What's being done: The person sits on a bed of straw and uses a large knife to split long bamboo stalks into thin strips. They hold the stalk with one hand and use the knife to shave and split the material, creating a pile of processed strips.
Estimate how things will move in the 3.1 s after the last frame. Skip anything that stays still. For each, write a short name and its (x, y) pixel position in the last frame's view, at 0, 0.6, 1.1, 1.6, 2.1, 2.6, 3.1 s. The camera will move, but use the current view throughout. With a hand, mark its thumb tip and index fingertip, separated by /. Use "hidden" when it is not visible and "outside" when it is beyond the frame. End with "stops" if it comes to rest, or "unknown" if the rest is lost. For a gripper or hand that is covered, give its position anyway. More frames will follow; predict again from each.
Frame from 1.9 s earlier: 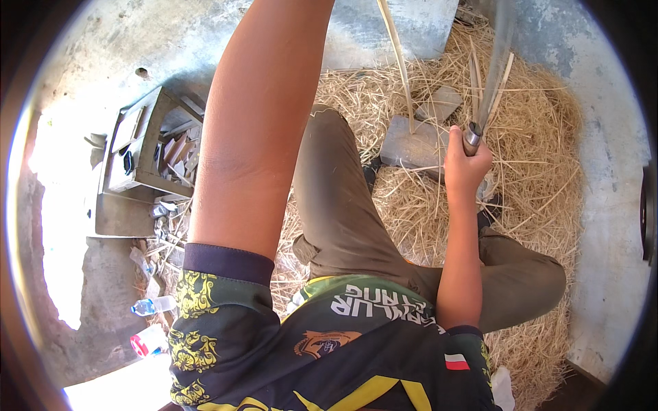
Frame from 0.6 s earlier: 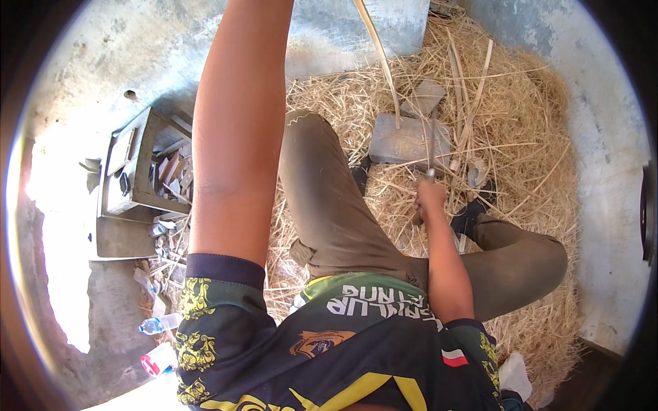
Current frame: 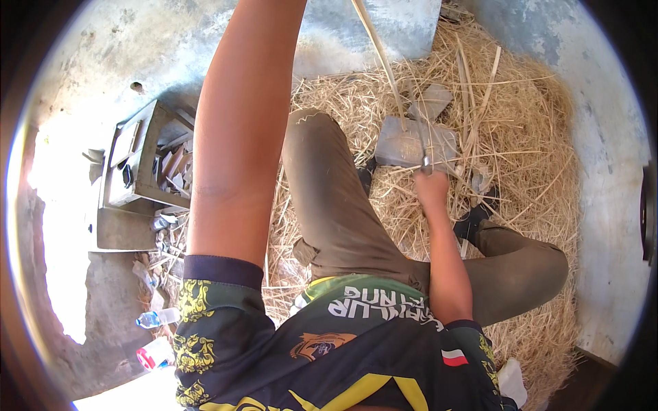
large knife with wooden handle: (422, 139) (414, 144) (413, 150) (498, 66) (417, 154) (426, 146) (456, 115)
long bamboo stalk: (374, 37) (384, 26) (395, 26) (386, 32) (397, 23) (393, 31) (383, 33)
right hand: (419, 172)/(423, 180) (411, 179)/(413, 186) (412, 183)/(413, 191) (442, 123)/(443, 142) (405, 182)/(410, 189) (412, 176)/(414, 183) (426, 157)/(425, 165)

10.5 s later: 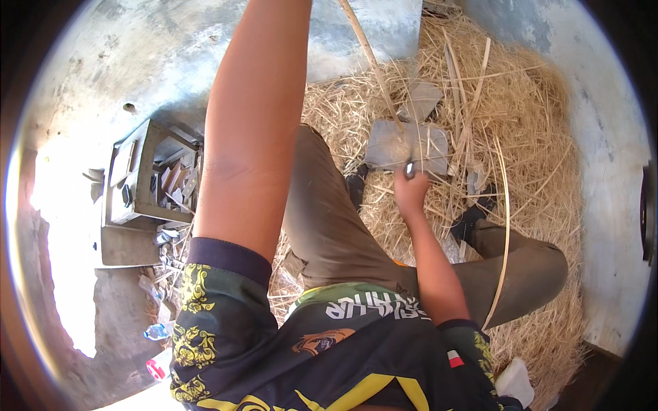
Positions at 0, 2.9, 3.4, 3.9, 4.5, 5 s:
large knife with wooden handle: (412, 128) (413, 159) (530, 84) (412, 156) (409, 168) (452, 67)
long bamboo stalk: (363, 39) hidden hidden (389, 35) (364, 39) (360, 42)
right hand: (403, 169)/(404, 181) (407, 194)/(409, 200) (462, 123)/(461, 139) (404, 189)/(413, 195) (402, 205)/(404, 211) (419, 129)/(421, 145)

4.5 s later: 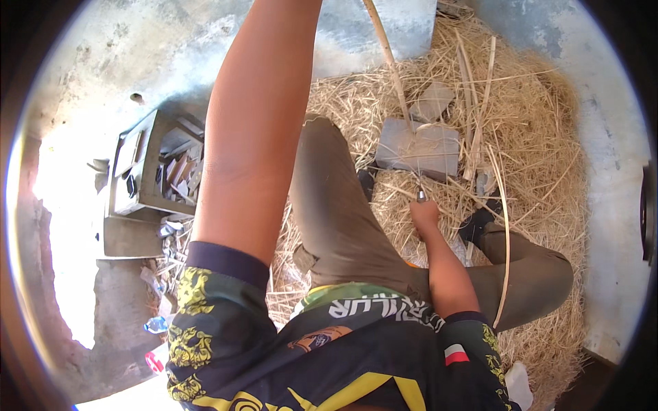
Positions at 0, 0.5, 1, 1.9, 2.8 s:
large knife with wooden handle: (418, 170) (467, 70) (421, 171) (423, 169) (507, 66)
long bamboo stalk: (382, 37) (378, 40) (374, 43) (378, 38) (386, 15)
right hand: (410, 206)/(412, 213) (434, 130)/(434, 147) (412, 209)/(413, 214) (415, 199)/(418, 206) (475, 139)/(476, 151)

